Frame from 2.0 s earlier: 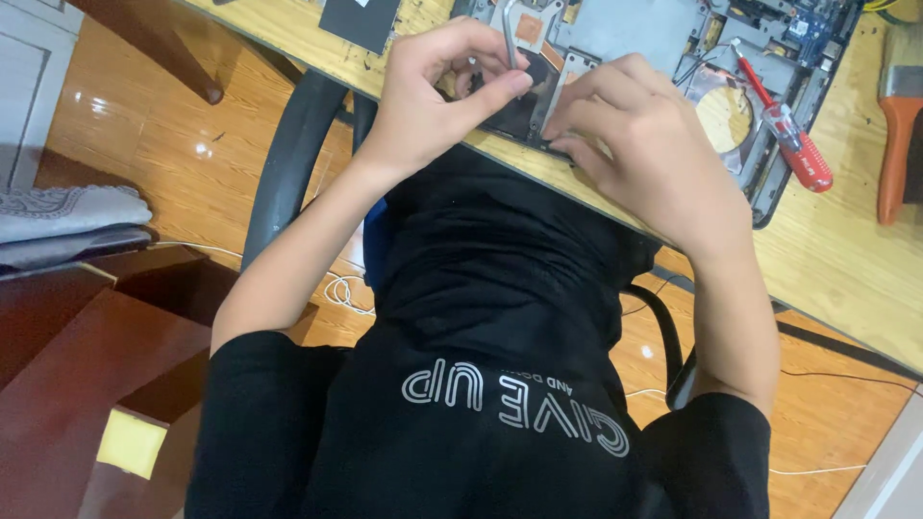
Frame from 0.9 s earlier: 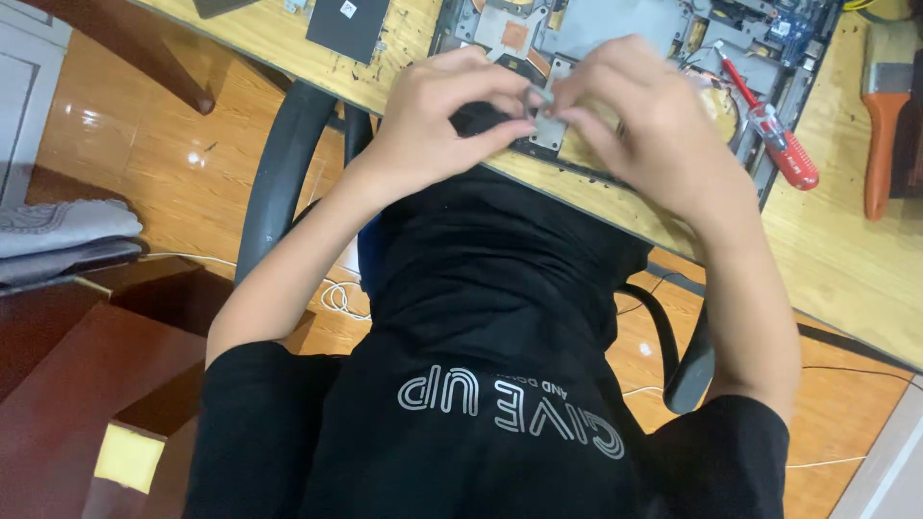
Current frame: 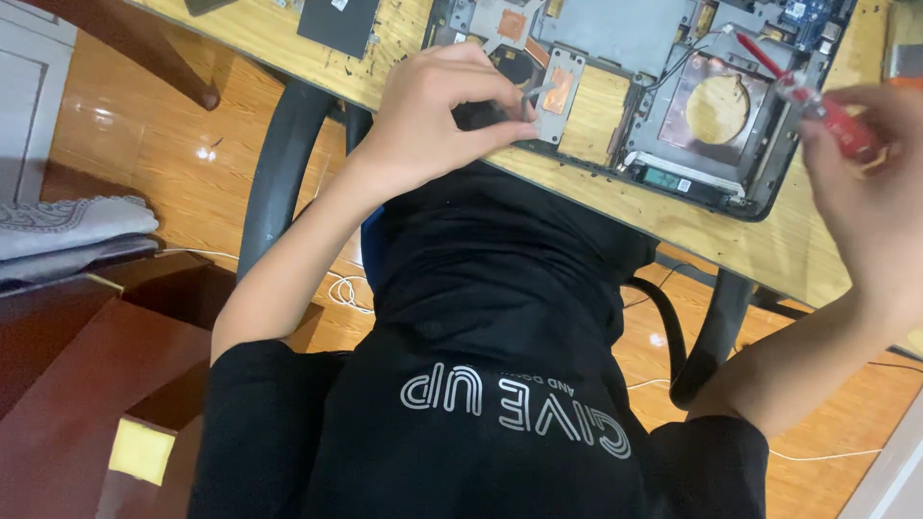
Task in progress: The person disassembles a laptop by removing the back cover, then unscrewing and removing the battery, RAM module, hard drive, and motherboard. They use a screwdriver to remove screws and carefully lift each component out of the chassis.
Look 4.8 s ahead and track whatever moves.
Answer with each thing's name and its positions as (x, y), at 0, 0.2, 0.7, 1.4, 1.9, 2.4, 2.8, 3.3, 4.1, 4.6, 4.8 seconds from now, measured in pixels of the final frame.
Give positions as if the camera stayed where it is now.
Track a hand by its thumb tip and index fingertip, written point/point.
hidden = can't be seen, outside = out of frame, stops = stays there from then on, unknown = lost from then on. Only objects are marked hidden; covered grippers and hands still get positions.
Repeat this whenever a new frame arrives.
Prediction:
red-handled screwdriver: (808, 98) (790, 127) (635, 144) (649, 153) (613, 189) (621, 190) (604, 191) (601, 200) (579, 207) (556, 219) (557, 224)
L-shaped metal hex key: (531, 95) (524, 93) (499, 76) (500, 81) (500, 88) (500, 91) (499, 91) (499, 92) (498, 96) (483, 112) (493, 137)
left hand: (528, 134)/(513, 116) (527, 126)/(513, 109) (525, 115)/(514, 100) (526, 119)/(514, 107) (527, 120)/(514, 111) (527, 126)/(514, 115) (526, 126)/(512, 114) (526, 128)/(512, 116) (526, 128)/(512, 116) (518, 134)/(508, 123) (510, 170)/(499, 154)
right hand: (816, 154)/(834, 132) (845, 139)/(835, 113) (658, 143)/(678, 110) (679, 155)/(689, 125) (616, 208)/(646, 170) (634, 219)/(667, 179) (610, 210)/(641, 179) (622, 208)/(645, 187) (561, 240)/(586, 213) (530, 265)/(556, 248) (532, 262)/(555, 250)

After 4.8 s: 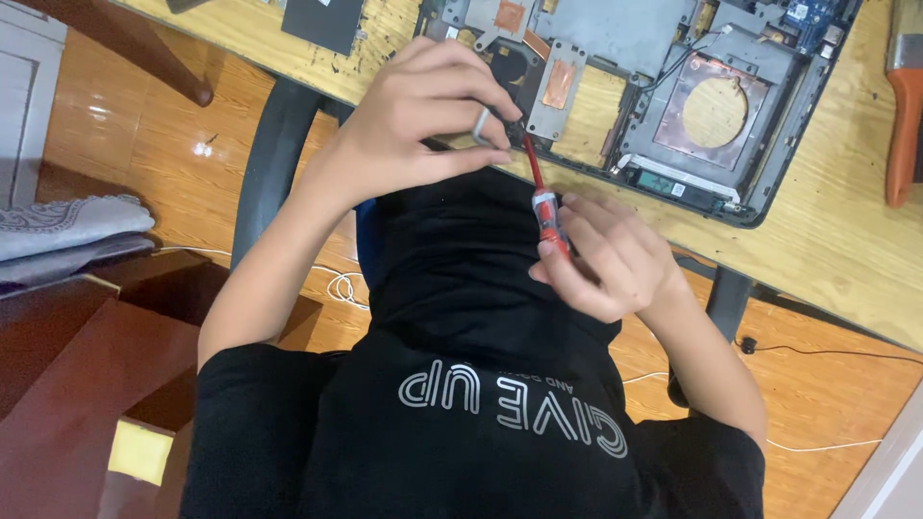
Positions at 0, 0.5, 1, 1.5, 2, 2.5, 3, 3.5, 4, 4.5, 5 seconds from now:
red-handled screwdriver: (547, 215) (534, 224) (634, 182) (683, 296) (666, 337) (659, 125) (415, 48) outside outside (531, 47) (534, 54)
L-shaped metal hex key: (483, 130) (500, 140) (493, 139) (488, 251) (483, 222) (488, 211) outside outside (401, 44) (416, 58) (419, 65)
left hand: (500, 163)/(489, 146) (501, 163)/(496, 141) (502, 162)/(493, 145) (508, 239)/(520, 229) (465, 224)/(475, 214) (477, 220)/(474, 212) (346, 31)/(333, 23) outside (416, 80)/(425, 51) (435, 92)/(443, 72) (439, 95)/(443, 76)
right hand: (524, 255)/(546, 242) (518, 255)/(519, 249) (671, 202)/(687, 180) (701, 332)/(703, 298) (629, 302)/(623, 289) (707, 111)/(687, 61) (425, 66)/(432, 10) (367, 23)/outside outside (585, 12)/(577, 17) (586, 21)/(582, 21)

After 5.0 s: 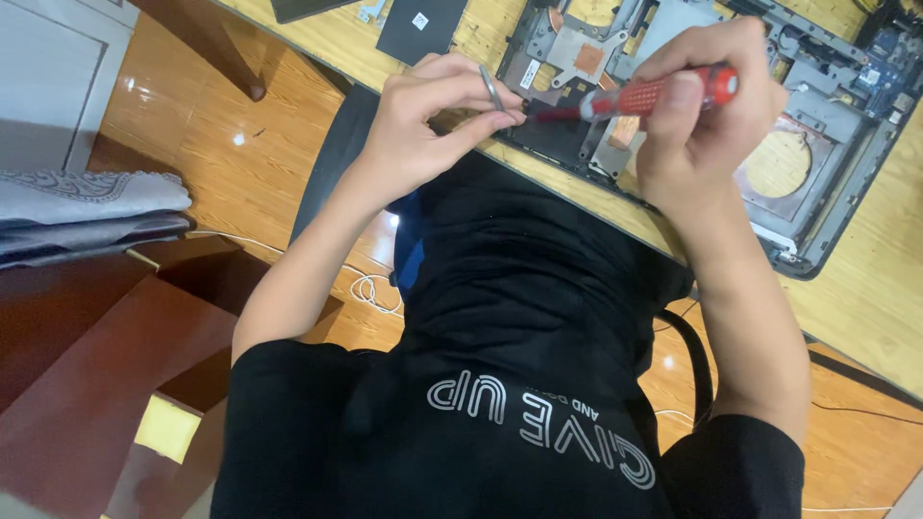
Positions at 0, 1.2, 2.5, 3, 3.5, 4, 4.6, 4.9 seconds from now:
red-handled screwdriver: (629, 101) (584, 110) stops
L-shaped metal hex key: (492, 89) (507, 94) (519, 102) (502, 121) (519, 107) (519, 100) stops
left hand: (505, 120)/(513, 102) (500, 125)/(506, 107) (529, 130)/(503, 117) (528, 128)/(500, 111) (531, 122)/(518, 99) (524, 120)/(514, 107) stops
right hand: (673, 72)/(662, 68) (492, 117)/(496, 72) (540, 107)/(545, 89) (517, 138)/(525, 127) (539, 122)/(548, 93) (541, 116)/(530, 76) (506, 139)/(516, 109) (520, 109)/(517, 94)

